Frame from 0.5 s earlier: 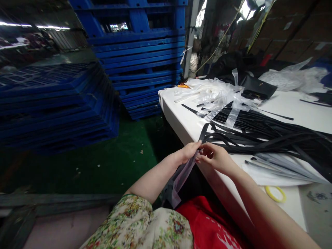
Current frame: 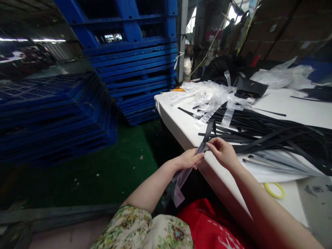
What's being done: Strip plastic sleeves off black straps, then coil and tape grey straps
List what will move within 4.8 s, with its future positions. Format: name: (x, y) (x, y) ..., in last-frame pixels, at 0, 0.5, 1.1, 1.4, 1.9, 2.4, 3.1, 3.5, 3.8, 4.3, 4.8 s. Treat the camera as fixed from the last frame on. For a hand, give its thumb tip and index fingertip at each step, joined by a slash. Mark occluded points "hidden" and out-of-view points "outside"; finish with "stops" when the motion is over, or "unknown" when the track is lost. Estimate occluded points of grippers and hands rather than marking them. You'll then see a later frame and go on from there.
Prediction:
bunch of black straps: (204, 140) (213, 139) (217, 139) (213, 147) (210, 153) (209, 151) (214, 148) (210, 146) (204, 142) (210, 139) (223, 152)
bunch of clear plastic sleeves: (183, 177) (178, 177) (180, 169) (178, 177) (185, 182) (183, 182) (183, 178) (185, 178) (187, 175) (191, 171) (191, 177)
left hand: (207, 155)/(203, 158) (207, 152)/(205, 159) (211, 149)/(207, 157) (209, 158)/(206, 165) (205, 153)/(209, 164) (203, 153)/(205, 164) (205, 151)/(206, 163) (206, 142)/(208, 155) (204, 140)/(206, 151) (210, 150)/(210, 157) (214, 158)/(214, 170)
right hand: (207, 143)/(210, 145) (209, 146)/(215, 150) (213, 145)/(214, 149) (221, 140)/(214, 140) (212, 133)/(210, 136) (212, 129)/(210, 134) (228, 120)/(228, 126) (218, 126)/(216, 131) (200, 161)/(201, 161) (211, 147)/(214, 152) (232, 131)/(230, 134)

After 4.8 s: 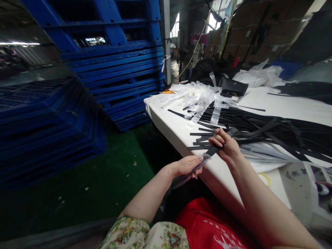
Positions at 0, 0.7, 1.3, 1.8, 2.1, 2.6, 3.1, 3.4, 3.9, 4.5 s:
bunch of black straps: (212, 150) (206, 145) (205, 147) (212, 148) (214, 143) (229, 107) (239, 82) (247, 80) (252, 79) (267, 73)
bunch of clear plastic sleeves: (185, 178) (182, 178) (191, 173) (192, 175) (192, 173) (194, 162) (198, 149) (197, 153) (198, 156) (204, 157)
left hand: (205, 157)/(206, 168) (202, 148)/(204, 158) (203, 151)/(201, 160) (208, 152)/(206, 161) (209, 144)/(208, 154) (219, 114)/(217, 129) (227, 93)/(225, 112) (227, 100)/(224, 117) (235, 97)/(231, 116) (252, 86)/(243, 109)
right hand: (218, 129)/(217, 133) (206, 125)/(203, 130) (208, 128)/(204, 133) (217, 126)/(212, 132) (221, 119)/(211, 126) (255, 48)/(236, 68) outside/(243, 32) unknown

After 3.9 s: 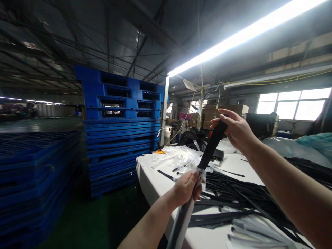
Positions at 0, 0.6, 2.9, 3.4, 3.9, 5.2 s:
left hand: (198, 170)/(202, 182) (203, 166)/(207, 177) outside unknown
right hand: (220, 115)/(217, 113) (214, 121)/(216, 123) unknown

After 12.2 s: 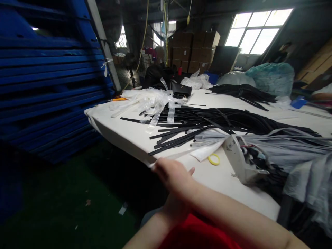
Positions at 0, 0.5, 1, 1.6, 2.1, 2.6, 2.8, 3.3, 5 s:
long clear plastic sleeve: hidden hidden outside (176, 216) (165, 200) (145, 200) (142, 199) (119, 224) (165, 207)
long clear plastic sleeve: (179, 154) (108, 186) outside (170, 197) (157, 186) (138, 188) (135, 188) (105, 188) (155, 191)
bunch of black straps: hidden hidden hidden (180, 143) (180, 143) (184, 140) (191, 136) (167, 153) (185, 169)
right hand: (155, 171)/(152, 173) (146, 223)/(137, 215) (138, 208)/(141, 213) (169, 194)/(173, 199) (183, 158)/(183, 161) (172, 145)/(170, 143) (173, 142)/(172, 143) (151, 180)/(139, 180) (175, 186)/(170, 189)

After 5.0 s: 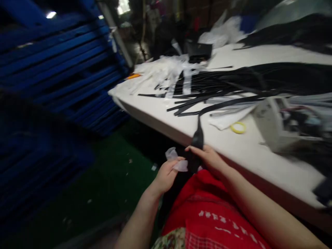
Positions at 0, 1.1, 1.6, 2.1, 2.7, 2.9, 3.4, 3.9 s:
long clear plastic sleeve: (181, 166) (186, 178) (180, 169) (177, 158) (172, 182) (173, 182) (176, 178) (176, 181)
long clear plastic sleeve: (172, 154) (182, 164) (179, 159) (177, 151) (184, 158) (184, 158) (186, 160) (183, 172)
bunch of black straps: (199, 135) (200, 128) (193, 136) (195, 128) (214, 127) (212, 127) (206, 130) (197, 136)
left hand: (177, 167)/(179, 172) (187, 176)/(193, 182) (184, 167)/(185, 178) (183, 156)/(181, 164) (188, 162)/(189, 174) (185, 161)/(189, 180) (185, 161)/(195, 173) (189, 160)/(194, 171)
right hand: (189, 149)/(184, 152) (194, 144)/(190, 145) (183, 153)/(184, 161) (191, 135)/(191, 152) (199, 131)/(196, 139) (196, 131)/(194, 140) (195, 136)/(191, 144) (186, 150)/(179, 153)

